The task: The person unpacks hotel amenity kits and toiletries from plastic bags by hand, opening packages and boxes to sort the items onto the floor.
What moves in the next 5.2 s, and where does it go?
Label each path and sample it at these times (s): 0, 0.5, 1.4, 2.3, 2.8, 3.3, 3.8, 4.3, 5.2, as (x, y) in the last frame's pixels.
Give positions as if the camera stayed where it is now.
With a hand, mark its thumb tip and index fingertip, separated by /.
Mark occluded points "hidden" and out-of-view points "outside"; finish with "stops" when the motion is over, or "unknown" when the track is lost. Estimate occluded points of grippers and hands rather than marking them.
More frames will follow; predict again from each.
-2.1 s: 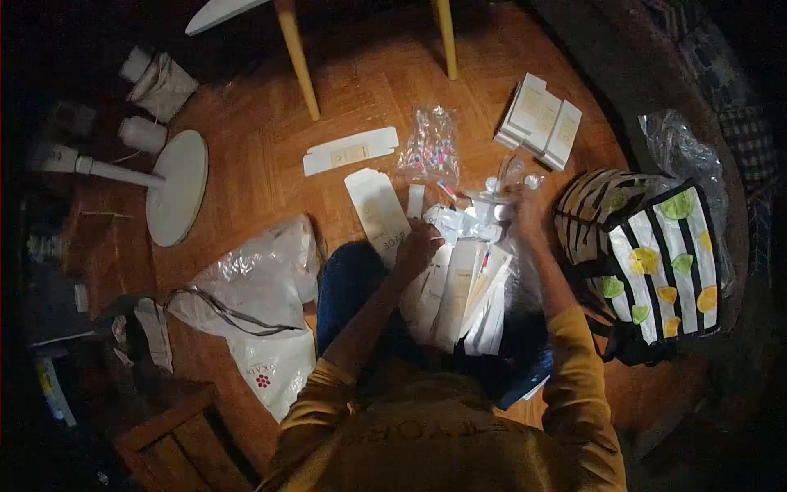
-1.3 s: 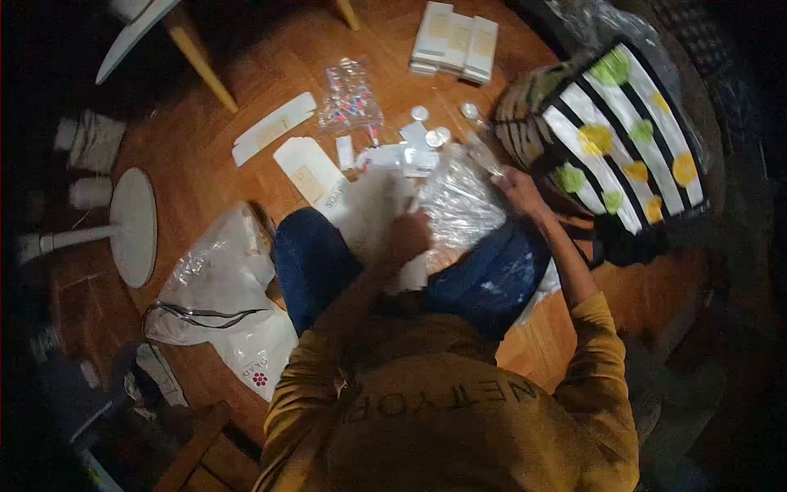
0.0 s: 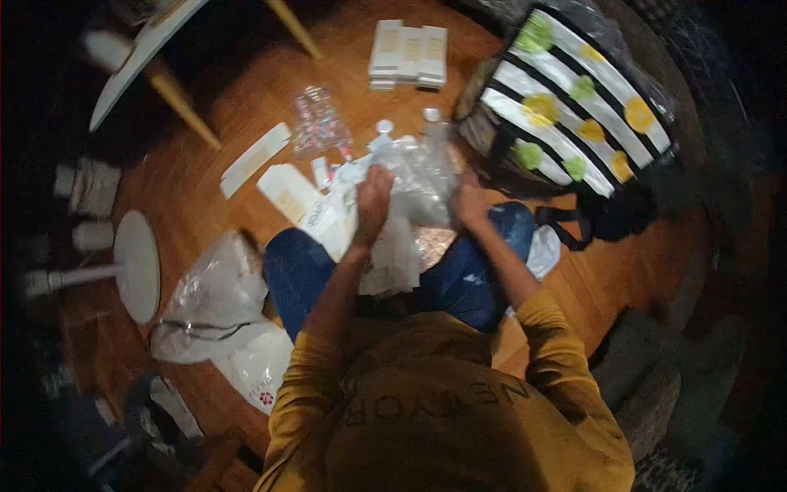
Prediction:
large clear plastic bag: (419, 180) (420, 197) (410, 195) (433, 192) (417, 191) (416, 191) (415, 181) (398, 191) (395, 265)
bundle of clear-wrapped toothbrushes: (424, 182) (432, 203) (420, 178) (420, 178) (416, 179) (413, 175) (409, 170) (395, 180) (437, 162)
left hand: (392, 180)/(387, 175) (401, 202)/(394, 206) (433, 229)/(430, 214) (418, 216)/(431, 195) (399, 202)/(372, 181) (383, 190)/(381, 190) (383, 181)/(389, 181) (365, 143)/(376, 137) (366, 279)/(372, 278)
right hand: (455, 184)/(460, 172) (429, 185)/(438, 186) (441, 139)/(436, 145) (441, 225)/(453, 217) (417, 214)/(447, 177) (406, 195)/(447, 178) (419, 207)/(448, 166) (411, 229)/(414, 185) (442, 180)/(427, 158)

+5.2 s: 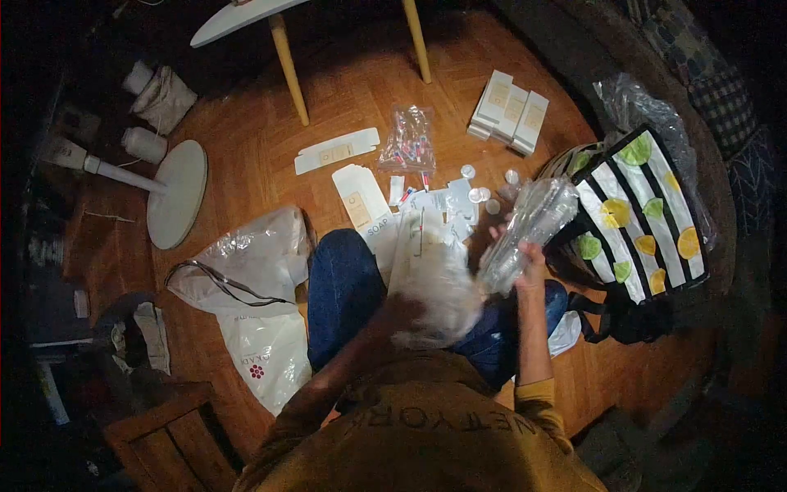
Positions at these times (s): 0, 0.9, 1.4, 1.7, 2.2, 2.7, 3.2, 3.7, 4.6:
large clear plastic bag: (440, 301) (215, 282) (263, 260) hidden hidden hidden hidden hidden hidden
bundle of clear-wrapped toothbrushes: (526, 231) (488, 251) stops
translucent drawstring bag: (243, 261) (243, 261) (263, 251) (257, 240) (246, 238) stops
stack of flattened white cartons: (416, 246) (416, 246) (416, 246) (416, 246) (416, 246) (416, 246) (416, 246) (416, 246) (413, 262)
small clear plastic wrapper: (510, 184) (510, 184) (510, 184) (510, 184) (496, 168) (477, 193) (446, 201) hidden hidden
left hand: (414, 305)/(417, 306) (189, 316)/(190, 306) (196, 251)/(199, 243) (182, 239)/(189, 231) (370, 169)/(365, 151) (473, 186)/(472, 182) (425, 192)/(426, 172) (246, 248)/(247, 246) (413, 250)/(398, 230)
right hand: (518, 246)/(509, 221) (244, 311)/(230, 287) (285, 259)/(286, 253) (455, 155)/(457, 150) (503, 175)/(502, 172) (493, 195)/(475, 185) (465, 194)/(453, 190) (490, 206)/(483, 203) (431, 248)/(444, 243)

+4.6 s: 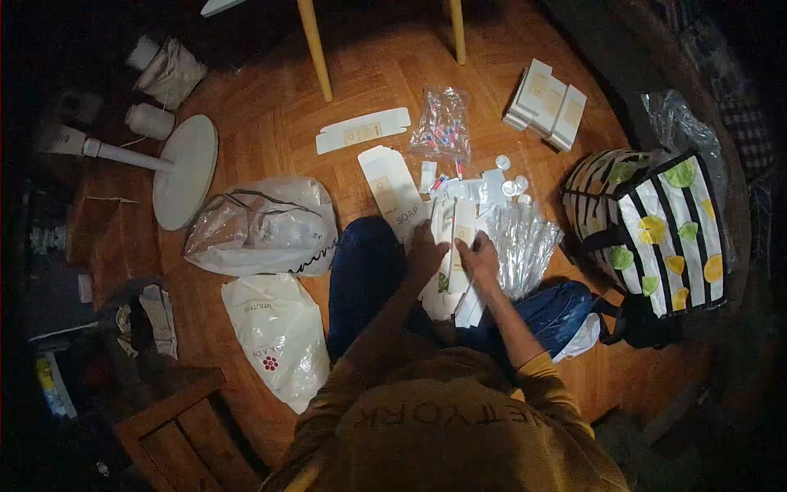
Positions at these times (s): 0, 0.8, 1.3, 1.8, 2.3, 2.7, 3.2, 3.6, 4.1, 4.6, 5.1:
stack of flattened white cartons: (450, 261) (437, 271) (445, 290) stops
white amenity kit box with tan label: (462, 241) (486, 260) (474, 266) (465, 289) (460, 285) (456, 271) (464, 293) (464, 326) (456, 330) (480, 324) (475, 309)
left hand: (445, 244)/(431, 222) (433, 248)/(418, 229) (482, 258)/(487, 242) (492, 298)/(487, 270) (473, 317)/(463, 263) (477, 293)/(466, 244) (484, 247)/(496, 275) (486, 300)/(491, 271) (472, 279)/(466, 276) (496, 301)/(504, 294) (475, 288)/(482, 288)
right hand: (462, 242)/(475, 237) (490, 262)/(492, 246) (499, 263)/(515, 235) (497, 268)/(494, 257) (605, 193)/(598, 192) (508, 246)/(511, 234) (490, 270)/(501, 252) (477, 301)/(480, 288) (470, 316)/(476, 313) (511, 325)/(517, 311) (531, 318)/(527, 315)

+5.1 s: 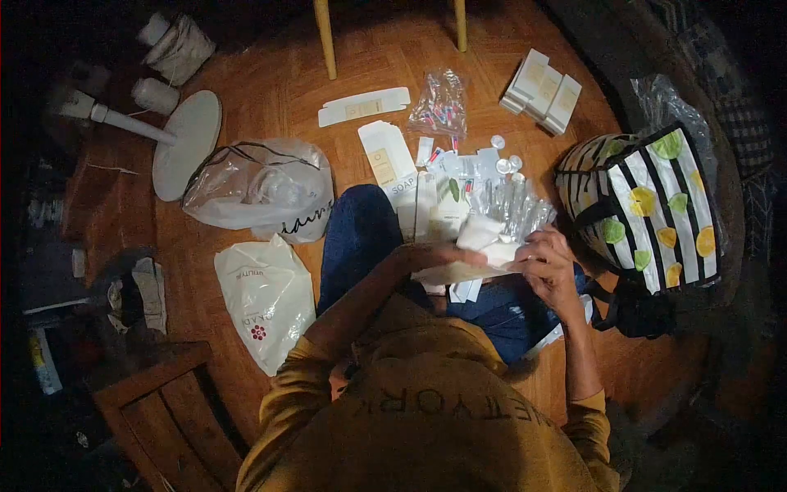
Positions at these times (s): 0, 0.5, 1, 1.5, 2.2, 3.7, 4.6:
stack of flattened white cartons: (440, 215) (440, 215) (440, 215) (440, 215) (440, 215) (434, 242) (461, 232)
white amenity kit box with tan label: (467, 264) (466, 154) (399, 155) (362, 166) (287, 186) (276, 187) (276, 187)
white toiletry sachets: hidden hidden (485, 219) (491, 173) (490, 169) (490, 160) (490, 160)
left hand: (467, 241)/(475, 246) (471, 225)/(484, 196) (416, 200)/(423, 170) (348, 136)/(378, 133) (280, 208)/(273, 195) (438, 225)/(424, 215) (445, 241)/(403, 213)
right hand: (524, 273)/(520, 268) (489, 218)/(471, 205) (509, 203)/(480, 188) (499, 169)/(496, 168) (500, 163)/(498, 162) (453, 235)/(449, 226) (480, 217)/(488, 208)

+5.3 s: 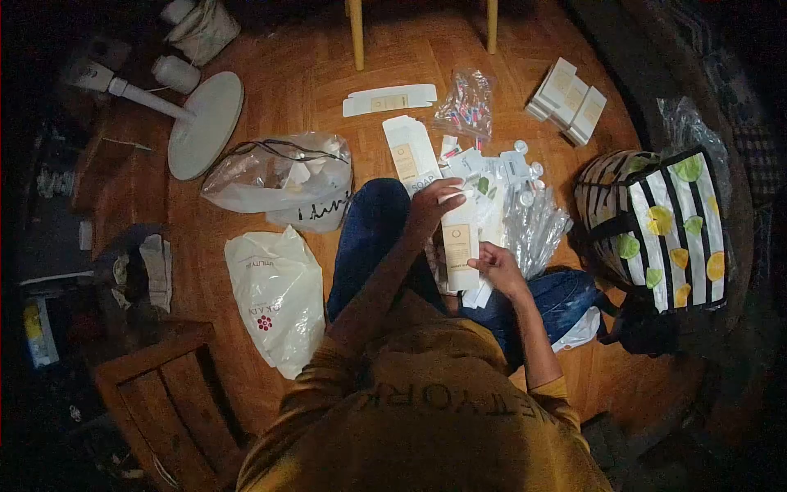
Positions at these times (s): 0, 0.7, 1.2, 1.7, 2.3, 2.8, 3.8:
white amenity kit box with tan label: (460, 244) (493, 220) (513, 221) (518, 227) (542, 229) (536, 240) (556, 269)
left hand: (462, 198)/(459, 190) (440, 179)/(444, 177) (473, 202)/(474, 182) (474, 197)/(473, 184) (515, 218)/(524, 199) (492, 231)/(504, 204) (556, 267)/(546, 259)
right hand: (470, 260)/(467, 249) (534, 226)/(539, 209) (544, 239)/(565, 210) (551, 240)/(561, 214) (569, 243)/(571, 217) (569, 246)/(578, 222) (539, 220)/(505, 206)

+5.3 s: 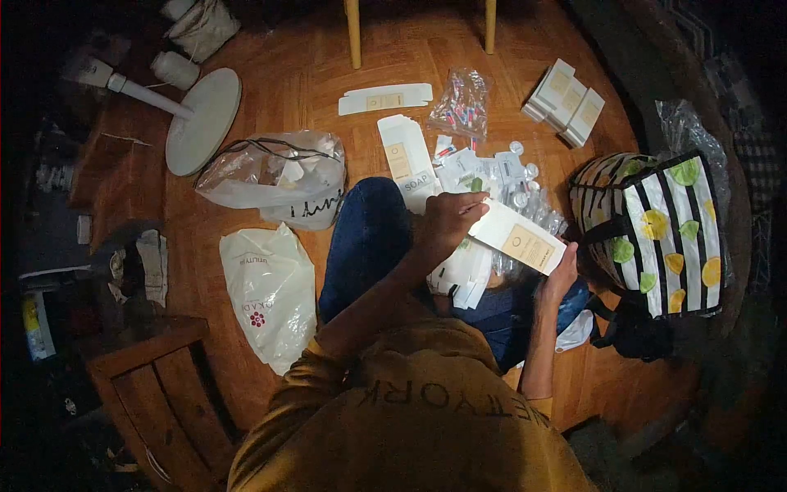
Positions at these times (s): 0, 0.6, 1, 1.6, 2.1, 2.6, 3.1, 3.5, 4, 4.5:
white amenity kit box with tan label: (516, 237) (519, 232) (518, 226) (500, 206) (510, 205) (509, 203) (503, 201) (491, 161) (499, 112) (472, 161)
left hand: (486, 208)/(486, 197) (482, 199)/(479, 190) (485, 198)/(486, 172) (460, 193)/(455, 175) (456, 236)/(464, 224) (498, 206)/(518, 216) (493, 188)/(520, 196) (487, 167)/(485, 155) (471, 163)/(450, 125) (487, 150)/(484, 146)
right hand: (573, 245)/(559, 241) (575, 244)/(561, 243) (569, 245)/(557, 241) (532, 218)/(577, 193) (524, 208)/(569, 163) (539, 163)/(544, 160) (548, 179)/(560, 171) (505, 202)/(509, 185) (531, 140)/(528, 135) (479, 218)/(504, 158)

